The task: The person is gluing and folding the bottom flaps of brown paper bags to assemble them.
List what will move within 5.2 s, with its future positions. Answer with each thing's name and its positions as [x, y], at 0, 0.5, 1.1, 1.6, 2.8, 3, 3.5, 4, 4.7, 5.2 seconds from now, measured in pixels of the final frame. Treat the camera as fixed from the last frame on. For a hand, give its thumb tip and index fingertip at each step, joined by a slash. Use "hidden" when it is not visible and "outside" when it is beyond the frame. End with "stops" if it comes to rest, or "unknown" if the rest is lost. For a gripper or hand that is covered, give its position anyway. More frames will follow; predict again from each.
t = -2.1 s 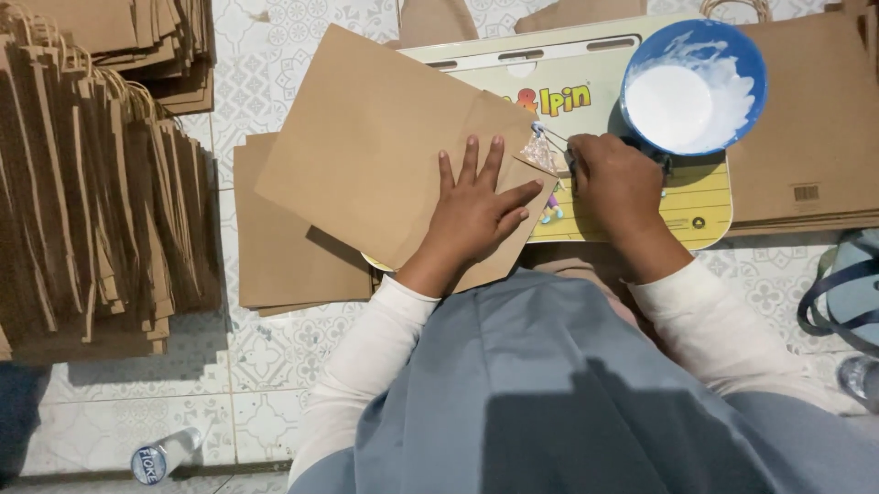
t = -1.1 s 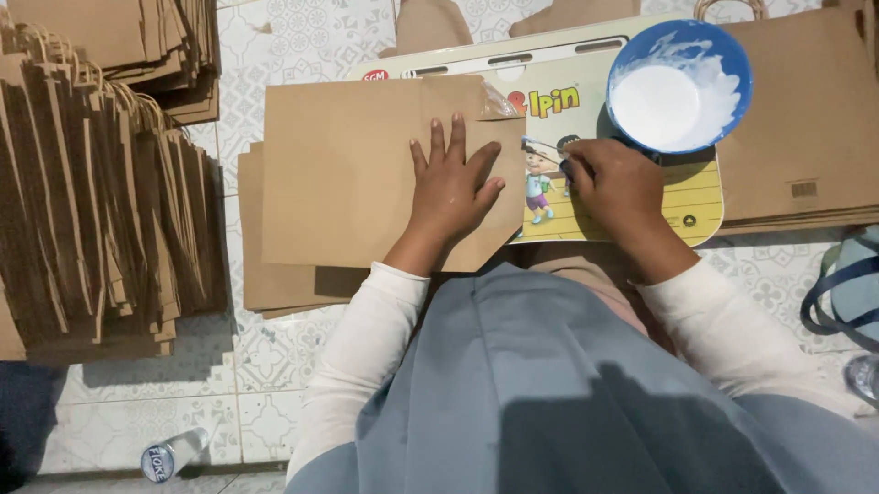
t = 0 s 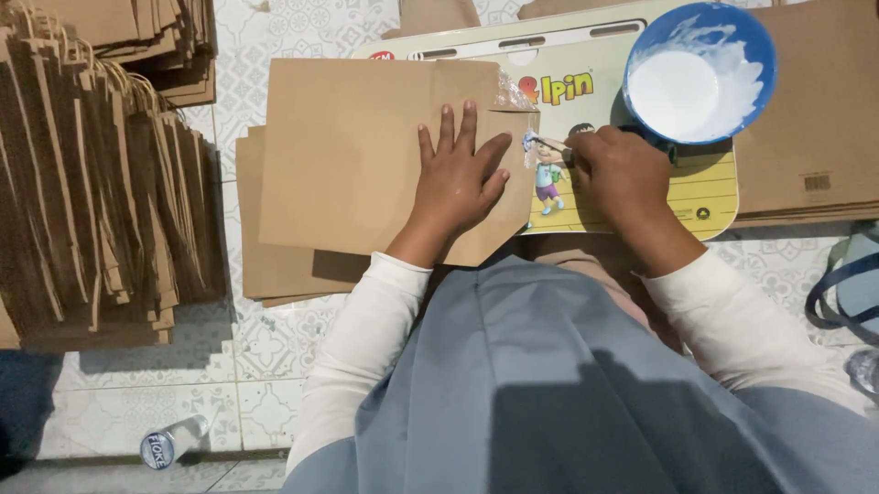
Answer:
brown paper bag: [397, 159] [395, 158] [394, 156] [394, 155] [380, 179] [379, 174] [377, 178] [376, 177] stops
thin glue applicator stick: [558, 148] [546, 218] [562, 183] [551, 209] [730, 93] [720, 108] [708, 96] [722, 83] [542, 187] [530, 209]
left hand: [505, 174]/[507, 138] [505, 172]/[506, 139] [505, 175]/[507, 140] [502, 172]/[503, 137] [480, 140]/[467, 107] [485, 142]/[466, 102] [477, 153]/[462, 122] [497, 197]/[488, 168] [477, 199]/[482, 174] [477, 196]/[481, 175]
right hand: [580, 165]/[576, 151] [572, 231]/[564, 221] [593, 194]/[585, 188] [579, 215]/[571, 205] [777, 112]/[775, 94] [756, 116]/[757, 106] [744, 107]/[736, 92] [768, 93]/[756, 76] [574, 191]/[566, 181] [555, 215]/[543, 200]

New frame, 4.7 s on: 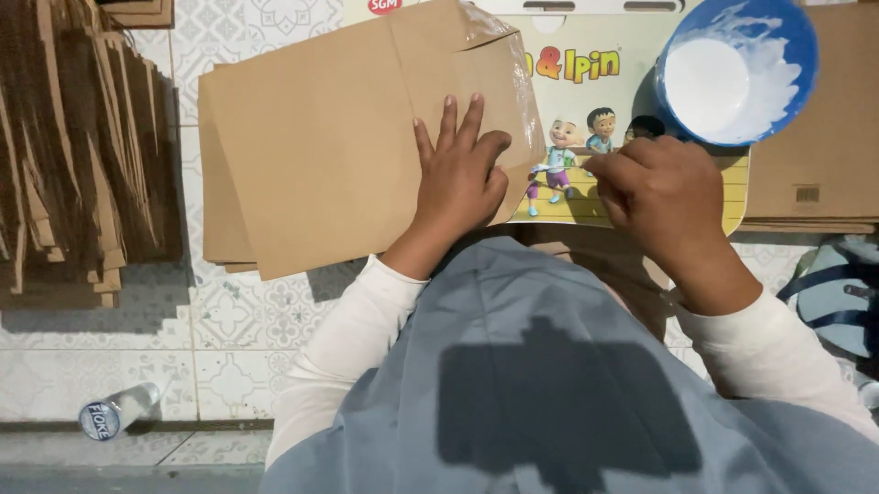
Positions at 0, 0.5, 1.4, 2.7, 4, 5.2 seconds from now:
brown paper bag: [374, 137] [375, 138] [374, 137] [379, 136] [517, 91] [510, 63]
thin glue applicator stick: [573, 167] [556, 190] [556, 169] [573, 164] [787, 100] [778, 99]
left hand: [494, 172]/[502, 145] [495, 168]/[502, 145] [488, 166]/[501, 144] [487, 167]/[505, 140] [546, 197]/[557, 167] [484, 169]/[494, 98]
right hand: [607, 176]/[601, 164] [583, 200]/[572, 181] [582, 172]/[578, 166] [601, 171]/[595, 163] [827, 112]/[824, 91] [605, 162]/[635, 94]

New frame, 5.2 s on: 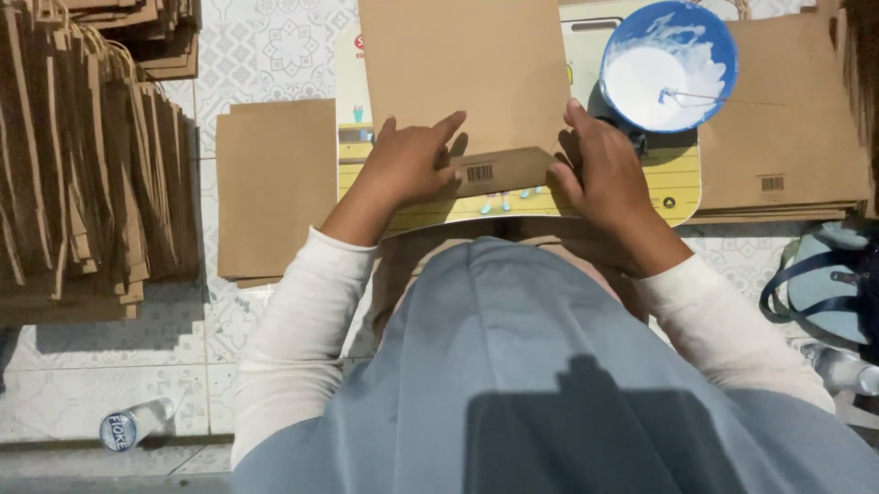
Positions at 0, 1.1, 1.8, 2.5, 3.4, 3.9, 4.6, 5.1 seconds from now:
left hand: [453, 176]/[458, 116] [471, 138]/[470, 105] [440, 145]/[434, 110] [444, 144]/[437, 107] [467, 151]/[458, 109] [421, 156]/[407, 119] [397, 152]/[377, 121] [397, 168]/[379, 134]
right hand: [558, 165]/[572, 103] [482, 117]/[480, 84] [424, 121]/[429, 70] [433, 112]/[441, 63] [465, 113]/[475, 71] [481, 121]/[482, 73] [487, 135]/[487, 91] [488, 134]/[488, 91]

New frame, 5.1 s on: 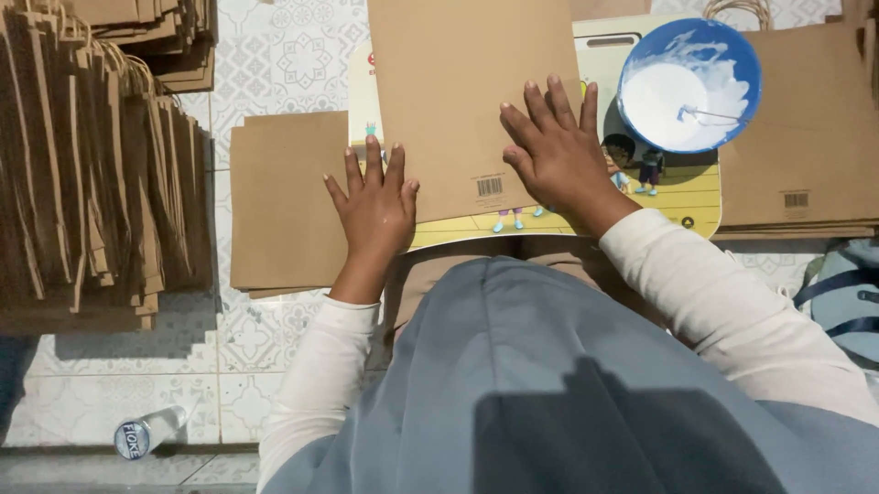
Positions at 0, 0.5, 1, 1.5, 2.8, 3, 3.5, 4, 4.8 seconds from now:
brown paper bag: [478, 99] [477, 97] [475, 101] [478, 106] [479, 104] [477, 113] [466, 99] [457, 123] outside
left hand: [414, 182]/[396, 148] [426, 170]/[399, 122] [493, 158]/[475, 114] [493, 157]/[475, 113] [492, 161]/[474, 117] [413, 135]/[417, 107] [420, 187]/[389, 152] [355, 180]/[327, 158] [452, 190]/[414, 145]
right hand: [507, 150]/[507, 105] [508, 150]/[506, 107] [504, 152]/[502, 107] [505, 153]/[501, 112] [505, 156]/[503, 115] [534, 153]/[521, 117] [538, 197]/[549, 151] [553, 208]/[569, 151] [784, 158]/[869, 80]

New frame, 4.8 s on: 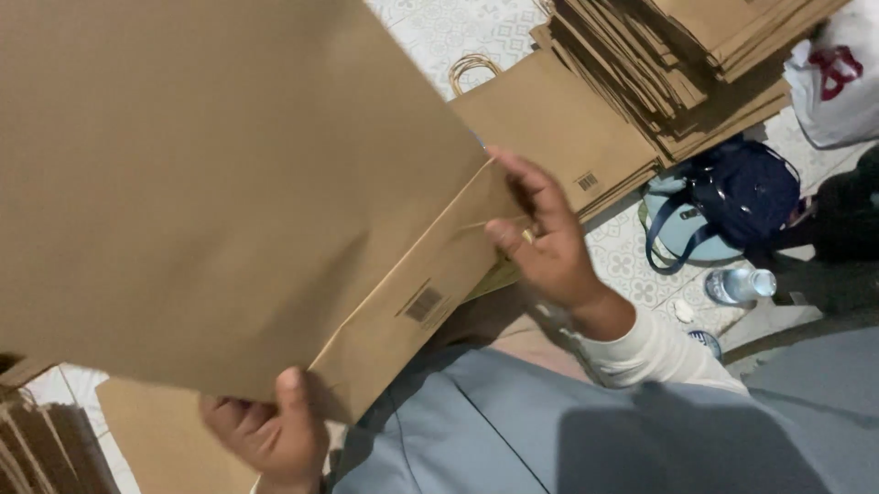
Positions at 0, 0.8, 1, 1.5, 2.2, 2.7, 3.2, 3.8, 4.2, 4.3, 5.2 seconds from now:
brown paper bag: [247, 192] [558, 180] [558, 178] [556, 149] [573, 134] [574, 136] [562, 144] [550, 157] [537, 156] [540, 150] [541, 162]
thin glue applicator stick: hidden [474, 199] [517, 230] [549, 197] [541, 193] [545, 190] [560, 146] [440, 153] stops
left hand: [287, 385]/[231, 372] [576, 244]/[521, 229] [575, 229]/[519, 217] [586, 212]/[529, 177] [599, 216]/[551, 176] [616, 214]/[535, 178] [596, 249]/[547, 195] [582, 246]/[550, 205] [576, 254]/[542, 210] [577, 264]/[541, 227] [567, 284]/[530, 238]
right hand: [493, 231]/[499, 160] [672, 202]/[676, 191] [671, 179]/[675, 168] [636, 159]/[646, 144] [551, 172]/[547, 173] [556, 195]/[549, 169] [573, 144]/[580, 117] [471, 156]/[464, 126] [601, 124]/[609, 103] [629, 154]/[627, 140] [544, 260]/[539, 239]

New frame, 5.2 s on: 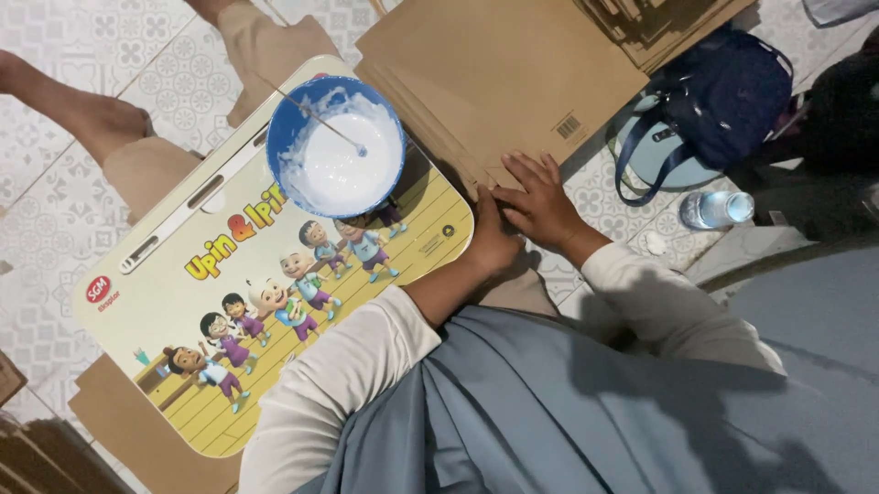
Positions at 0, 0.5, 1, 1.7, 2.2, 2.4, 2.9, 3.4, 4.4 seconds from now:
brown paper bag: [497, 82] [504, 83] [499, 66] [548, 73] [548, 73] [548, 73] [548, 73] [548, 73] hidden
cartoon-printed lap table: [269, 254] [269, 254] [269, 254] [269, 254] [282, 279] [287, 277] [287, 267] [256, 327] [227, 320]
blue bowl of white glue: [336, 147] [336, 147] [336, 147] [336, 147] [363, 157] [365, 160] [354, 156] [287, 272] [254, 298]
left hand: [522, 240]/[481, 187] [525, 276]/[549, 213] [498, 214]/[528, 180] [233, 487]/[161, 462] [254, 405]/[213, 395] [260, 405]/[223, 390] [274, 406]/[216, 398] [268, 431]/[224, 410] [173, 473]/[184, 471]
right hand: [499, 211]/[490, 190] [534, 160]/[587, 125] [556, 175]/[543, 160] [556, 199]/[533, 199] [506, 213]/[489, 213] [508, 212]/[488, 211] [482, 207]/[482, 201] [511, 203]/[500, 189] [223, 480]/[229, 437]

